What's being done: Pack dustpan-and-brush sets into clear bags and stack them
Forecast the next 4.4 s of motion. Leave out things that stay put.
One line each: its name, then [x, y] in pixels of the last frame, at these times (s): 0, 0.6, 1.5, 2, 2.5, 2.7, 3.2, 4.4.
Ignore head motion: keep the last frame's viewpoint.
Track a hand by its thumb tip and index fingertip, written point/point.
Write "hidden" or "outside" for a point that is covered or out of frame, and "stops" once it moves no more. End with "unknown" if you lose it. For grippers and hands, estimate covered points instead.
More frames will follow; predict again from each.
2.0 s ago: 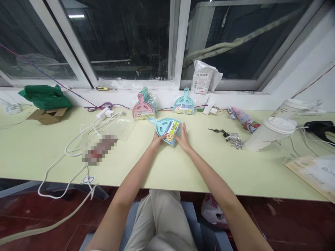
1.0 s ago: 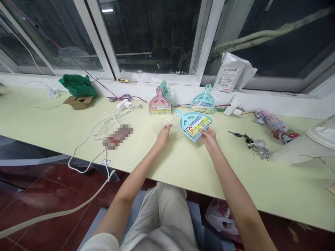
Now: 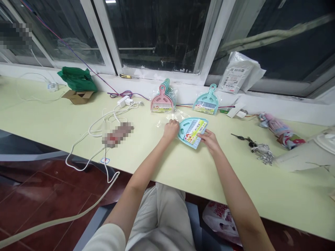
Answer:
light blue dustpan-and-brush set: [191, 132] [193, 126] [194, 125] [196, 123] [195, 123] [195, 122] stops
clear plastic bag: [172, 123] [182, 122] [188, 121] [192, 120] [192, 121] [192, 121] [196, 123] [196, 125]
left hand: [178, 125]/[179, 126] [182, 123]/[183, 123] [186, 126]/[189, 126] [181, 119]/[181, 116] [191, 127]/[188, 123] [191, 127]/[187, 123] [193, 131]/[188, 124] [191, 130]/[189, 125]
right hand: [196, 134]/[199, 130] [196, 132]/[199, 129] [197, 130]/[200, 129] [199, 130]/[201, 128] [197, 130]/[200, 128] [197, 130]/[200, 128] [207, 127]/[207, 127] [200, 129]/[203, 129]

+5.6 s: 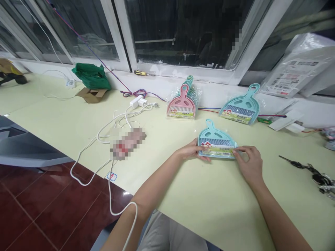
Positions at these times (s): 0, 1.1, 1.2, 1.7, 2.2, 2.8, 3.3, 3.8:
light blue dustpan-and-brush set: [215, 142] [196, 121] [187, 116] [179, 106] stops
clear plastic bag: [215, 143] [196, 121] [187, 116] [179, 106] stops
light blue dustpan: [241, 107] [241, 107] [241, 107] [241, 107] [241, 107] [237, 108] [229, 138] [222, 140]
small light blue brush: [241, 107] [241, 107] [241, 107] [241, 107] [241, 107] [237, 108] [229, 136] [221, 136]
yellow printed label card: [237, 117] [237, 117] [237, 117] [237, 117] [237, 117] [235, 117] [230, 152] [230, 153]
left hand: [210, 150]/[211, 142] [182, 129]/[179, 123] [176, 125]/[175, 122] [171, 114]/[164, 107] [169, 110]/[161, 104] [168, 110]/[164, 103] [221, 135]/[218, 132] [214, 143]/[208, 137]
right hand: [234, 151]/[235, 149] [209, 131]/[209, 129] [201, 126]/[201, 123] [188, 115]/[195, 105] [230, 113]/[247, 109] [251, 118]/[255, 119] [250, 152]/[252, 148] [232, 165]/[224, 162]

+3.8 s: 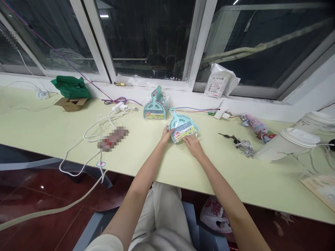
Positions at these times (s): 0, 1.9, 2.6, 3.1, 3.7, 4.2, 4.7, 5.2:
light blue dustpan: [182, 127] [189, 129] [192, 130] [193, 133] [171, 129] [173, 136] [197, 143] [195, 144]
small light blue brush: [181, 125] [188, 127] [194, 129] [192, 136] [196, 142] [205, 147] [193, 144] [192, 146]
yellow printed label card: [185, 132] [193, 135] [223, 135] stops
right hand: [186, 139]/[183, 139] [194, 136]/[196, 134] [193, 132]/[194, 129] [196, 129]/[197, 131] [196, 134]/[199, 137] [203, 141]/[205, 141] [190, 139]/[191, 138] [186, 140]/[187, 139]

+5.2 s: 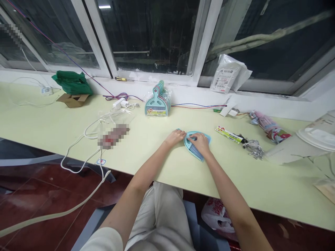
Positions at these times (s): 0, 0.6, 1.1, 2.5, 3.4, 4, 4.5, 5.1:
light blue dustpan: [197, 143] [194, 136] [177, 125] [186, 127] [193, 129] [189, 132] [185, 132] [194, 124]
small light blue brush: [194, 144] [194, 136] [177, 125] [184, 125] [191, 126] [187, 130] [183, 130] [193, 121]
yellow printed label card: [229, 135] [229, 135] [200, 136] [190, 131] [198, 130] [196, 132] [191, 133] [200, 128]
clear plastic bag: [115, 123] [115, 123] [115, 123] [115, 123] [123, 122] [155, 127] [165, 124] [186, 118]
left hand: [183, 137]/[186, 137] [189, 132]/[190, 132] [173, 128]/[171, 122] [185, 134]/[182, 125] [141, 123]/[142, 120] [160, 131]/[161, 129] [173, 127]/[174, 126] [189, 124]/[188, 123]
right hand: [189, 138]/[189, 138] [201, 129]/[201, 128] [201, 136]/[201, 134] [191, 133]/[193, 130] [198, 134]/[201, 131] [197, 136]/[198, 132] [191, 136]/[192, 133] [197, 132]/[201, 129]

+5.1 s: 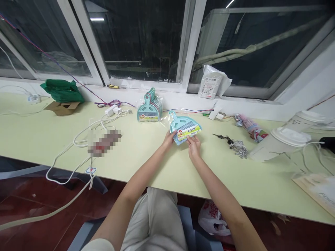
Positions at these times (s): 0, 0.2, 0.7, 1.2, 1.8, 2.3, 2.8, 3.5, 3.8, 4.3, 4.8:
light blue dustpan: [184, 128] [184, 128] [186, 127] [186, 124] [188, 125] [190, 125] [189, 128] [186, 129] [185, 129] [182, 129] [174, 127]
small light blue brush: [183, 125] [183, 126] [185, 124] [184, 123] [186, 123] [189, 123] [188, 125] [185, 127] [184, 127] [182, 127] [173, 125]
yellow printed label card: [188, 132] [192, 130] [190, 130] [195, 129] [197, 129] [198, 130] [193, 133] [188, 134] [186, 135] [184, 134] [176, 131]
clear plastic bag: [175, 123] [176, 124] [179, 124] [181, 124] [184, 125] [186, 125] [188, 129] [184, 131] [184, 131] [181, 130] [174, 129]
left hand: [178, 129]/[178, 127] [180, 130]/[181, 128] [175, 125]/[170, 120] [186, 133]/[191, 130] [189, 135]/[194, 129] [190, 136]/[197, 129] unknown
right hand: [187, 136]/[190, 133] [187, 135]/[190, 133] [188, 136]/[192, 132] [189, 136]/[193, 132] [191, 136]/[194, 132] [192, 135]/[197, 133] [191, 135]/[195, 132] [196, 134]/[196, 134] [195, 134]/[195, 135] [187, 136]/[191, 133] [191, 139]/[190, 131]

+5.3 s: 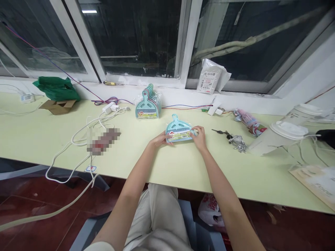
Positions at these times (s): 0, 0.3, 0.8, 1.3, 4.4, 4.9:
light blue dustpan: [178, 130] [180, 130] [146, 117] [142, 108] [145, 110] [145, 112]
small light blue brush: [178, 128] [180, 128] [146, 116] [142, 107] [145, 109] [145, 111]
yellow printed label card: [179, 135] [180, 136] [147, 125] [143, 115] [145, 118] [145, 121]
clear plastic bag: [178, 131] [180, 131] [146, 118] [142, 108] [145, 111] [145, 113]
left hand: [174, 136]/[174, 132] [173, 132]/[173, 128] [139, 126]/[137, 123] [137, 110]/[129, 107] unknown
right hand: [189, 134]/[191, 130] [188, 134]/[193, 127] [155, 122]/[156, 117] [150, 111]/[157, 104] [152, 105]/[154, 105] [153, 109]/[153, 105]

